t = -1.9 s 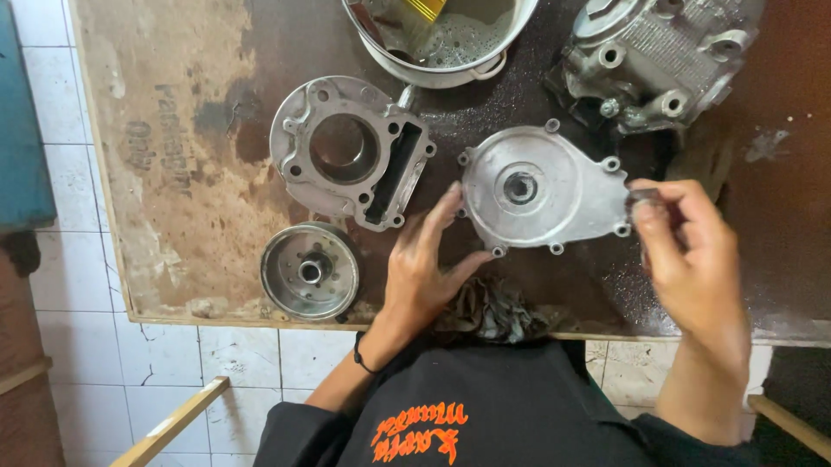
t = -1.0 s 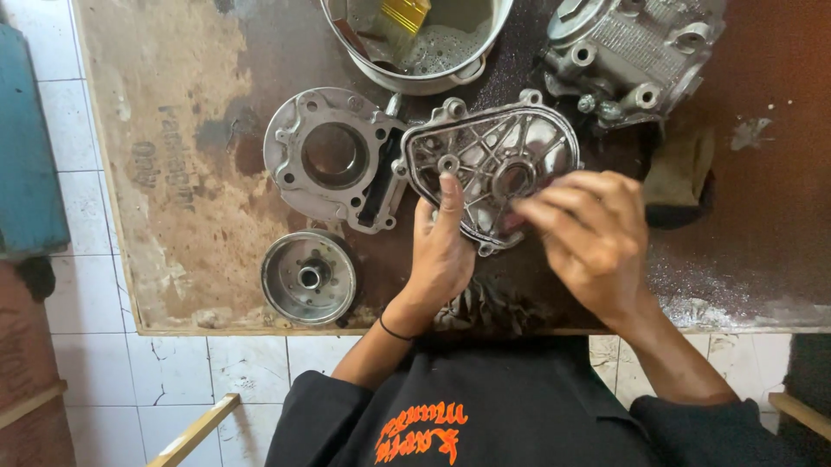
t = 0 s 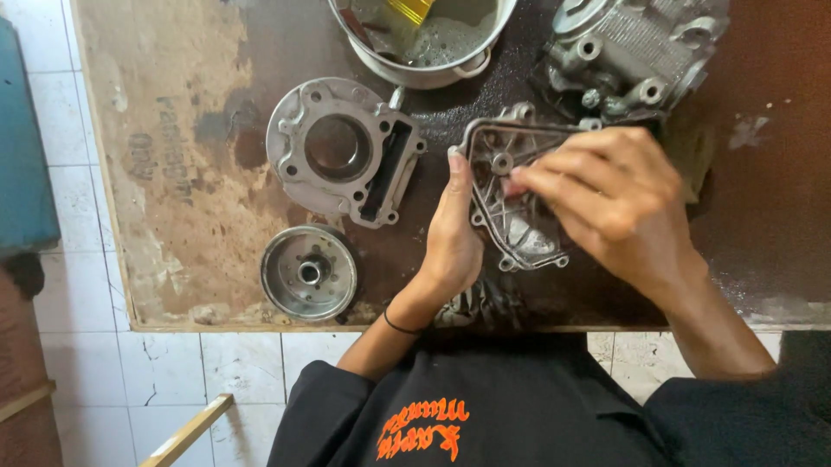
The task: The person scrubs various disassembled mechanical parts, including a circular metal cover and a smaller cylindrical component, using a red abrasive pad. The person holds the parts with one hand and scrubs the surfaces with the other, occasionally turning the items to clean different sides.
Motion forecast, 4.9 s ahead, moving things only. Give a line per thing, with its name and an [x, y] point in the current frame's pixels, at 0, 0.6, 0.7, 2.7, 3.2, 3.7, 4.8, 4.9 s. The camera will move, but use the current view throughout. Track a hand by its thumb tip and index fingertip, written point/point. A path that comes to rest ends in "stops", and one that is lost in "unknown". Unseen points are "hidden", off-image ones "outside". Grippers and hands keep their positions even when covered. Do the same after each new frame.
silver engine case cover: [532, 188] [522, 224] [520, 222] hidden [734, 164] stops
round metal flywheel rotor: [309, 272] [309, 272] [309, 272] [309, 272] [354, 267] [452, 240] [508, 211] [511, 213]
red abrasive pad: [515, 184] [513, 197] [517, 200] hidden hidden hidden [552, 194] [561, 202]
left hand: [451, 161]/[509, 153] [486, 167]/[506, 184] [488, 167]/[504, 187] [357, 325]/[269, 222] [389, 311]/[298, 232] [466, 284]/[408, 213] [534, 251]/[487, 154] [519, 234]/[491, 155]
right hand: [536, 199]/[519, 183] [544, 209]/[522, 187] [548, 213]/[524, 191] unknown

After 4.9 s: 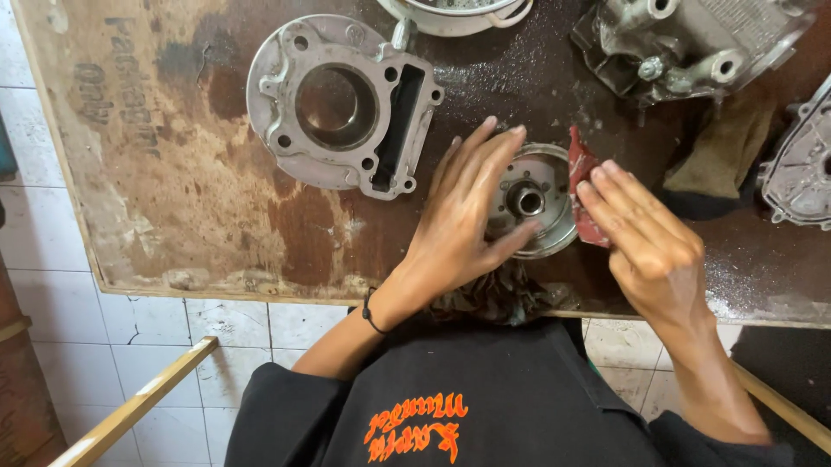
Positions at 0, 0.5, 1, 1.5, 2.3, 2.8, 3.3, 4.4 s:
round metal flywheel rotor: [530, 201] [530, 201] [531, 198] [536, 213] [534, 215] [532, 213] [539, 216] [561, 193]
red abrasive pad: [586, 188] [581, 184] [590, 189] [615, 172] [625, 192] [583, 175] [584, 169] [567, 223]
left hand: [535, 225]/[516, 133] [525, 221]/[510, 140] [523, 221]/[511, 133] [550, 249]/[522, 157] [556, 208]/[536, 140] [506, 193]/[534, 143] [508, 185]/[529, 146] [536, 193]/[545, 167]
right hand: [628, 214]/[581, 189] [626, 198]/[582, 184] [648, 218]/[591, 187] [600, 166]/[612, 152] [588, 180]/[650, 199] [576, 186]/[591, 173] [580, 201]/[596, 182] [578, 201]/[579, 181]

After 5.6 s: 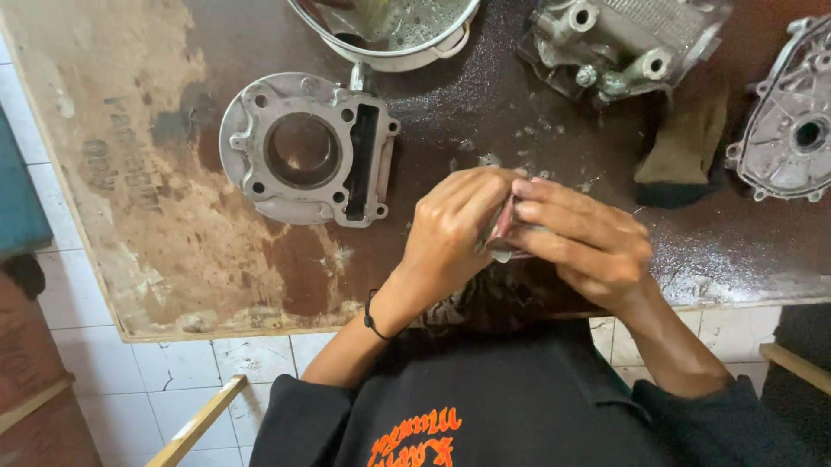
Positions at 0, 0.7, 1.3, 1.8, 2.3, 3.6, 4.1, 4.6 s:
round metal flywheel rotor: [509, 218] [514, 212] [501, 216] [508, 205] [489, 195] [507, 201] stops
red abrasive pad: [505, 219] [575, 215] [511, 225] [521, 220] [535, 231] [548, 221] [566, 227] [535, 205]
left hand: [504, 216]/[510, 187] [485, 204]/[508, 178] [509, 211]/[518, 186] [520, 203]/[529, 179] [526, 206]/[548, 182] [514, 196]/[530, 176] [516, 189]/[527, 166] [524, 181]/[528, 163]
right hand: [549, 221]/[533, 224] [574, 225]/[576, 230] [528, 231]/[522, 230] [537, 229]/[532, 224] [554, 231]/[546, 228] [553, 233]/[545, 229] [578, 232]/[566, 234] [553, 222]/[540, 217]

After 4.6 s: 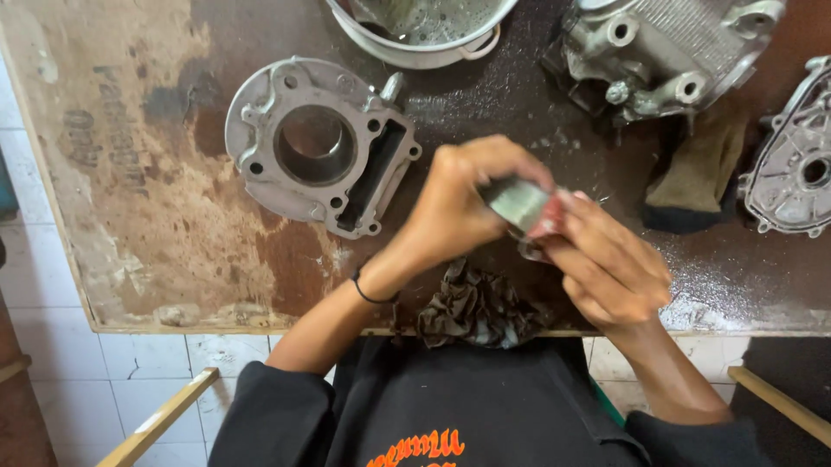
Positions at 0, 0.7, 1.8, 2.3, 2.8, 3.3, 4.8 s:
round metal flywheel rotor: [522, 210] [521, 203] [521, 198] [521, 189] [534, 196] [527, 215] [533, 228]
red abrasive pad: [547, 222] [568, 234] [550, 211] [557, 207] [583, 210] [572, 253] [581, 249]
left hand: [540, 197]/[548, 180] [521, 191]/[531, 171] [532, 189]/[543, 169] [524, 173]/[536, 156] [536, 180]/[543, 154] [527, 195]/[534, 178] [537, 200]/[537, 195]
right hand: [563, 240]/[552, 234] [575, 244]/[566, 245] [571, 221]/[554, 223] [589, 217]/[564, 217] [606, 223]/[582, 219] [583, 261]/[574, 260] [582, 247]/[554, 244]

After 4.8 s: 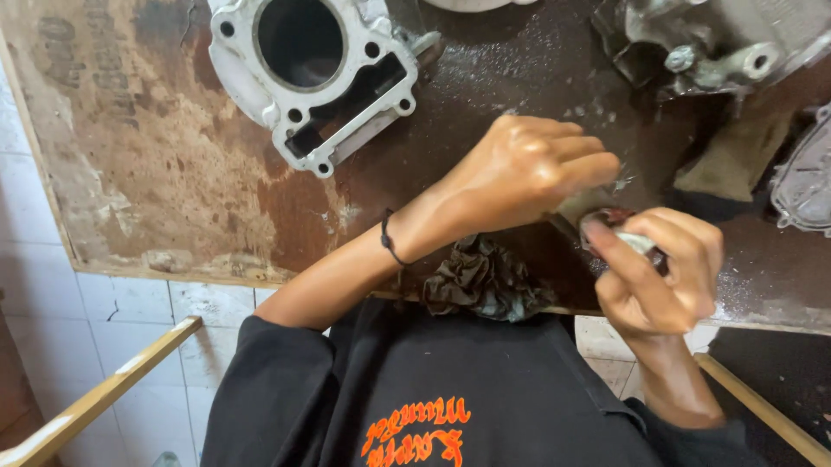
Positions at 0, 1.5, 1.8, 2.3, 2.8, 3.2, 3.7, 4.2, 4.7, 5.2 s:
round metal flywheel rotor: [578, 205] [575, 204] [571, 202] [570, 197] [559, 189] [555, 189] [557, 187] [562, 185] [561, 190] [535, 207]
red abrasive pad: [626, 233] [627, 240] [623, 240] [610, 221] [623, 208] [624, 199] [624, 214] [630, 229] [607, 190] [555, 242]
left hand: [588, 174]/[591, 168] [577, 179]/[582, 162] [575, 172]/[583, 160] [580, 188]/[584, 160] [575, 166]/[578, 150] [572, 176]/[576, 150] [568, 164]/[578, 146] [584, 181]/[587, 145] [584, 179]/[593, 147] [555, 206]/[568, 188]
right hand: [625, 232]/[597, 225] [610, 239]/[593, 237] [605, 251]/[597, 235] [603, 222]/[576, 218] [626, 222]/[596, 212] [620, 210]/[590, 206] [621, 218]/[593, 219] [630, 222]/[609, 219] [593, 202]/[577, 199] [549, 245]/[546, 246]

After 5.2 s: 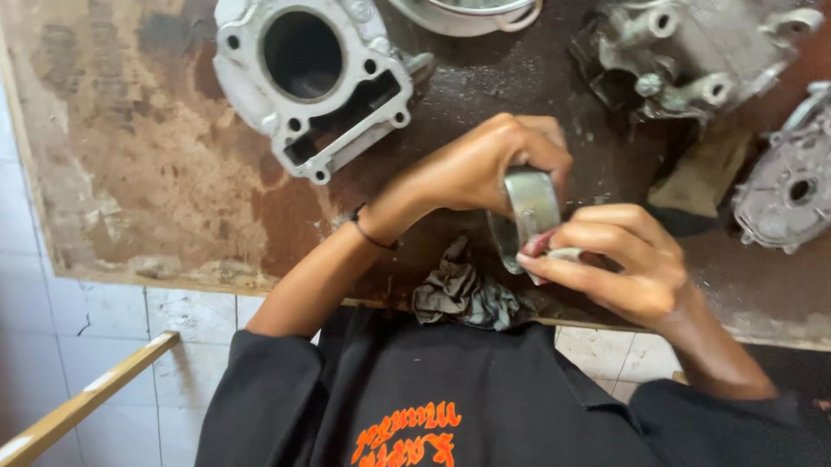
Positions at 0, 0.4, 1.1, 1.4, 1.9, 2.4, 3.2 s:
round metal flywheel rotor: [526, 217] [524, 217] [520, 221] [514, 221] [545, 206] [536, 199] [546, 192]
red abrasive pad: [545, 248] [550, 226] [525, 277] [521, 278] [603, 225] [553, 241] [563, 234]
left hand: [544, 216]/[555, 199] [543, 224]/[558, 199] [533, 231]/[548, 212] [529, 233]/[541, 209] [537, 206]/[573, 152] [537, 257]/[550, 192] [554, 244]/[564, 197]
right hand: [540, 252]/[538, 251] [542, 254]/[534, 254] [539, 279]/[523, 281] [535, 282]/[529, 288] [566, 242]/[572, 244] [543, 252]/[536, 249] [562, 225]/[567, 224]

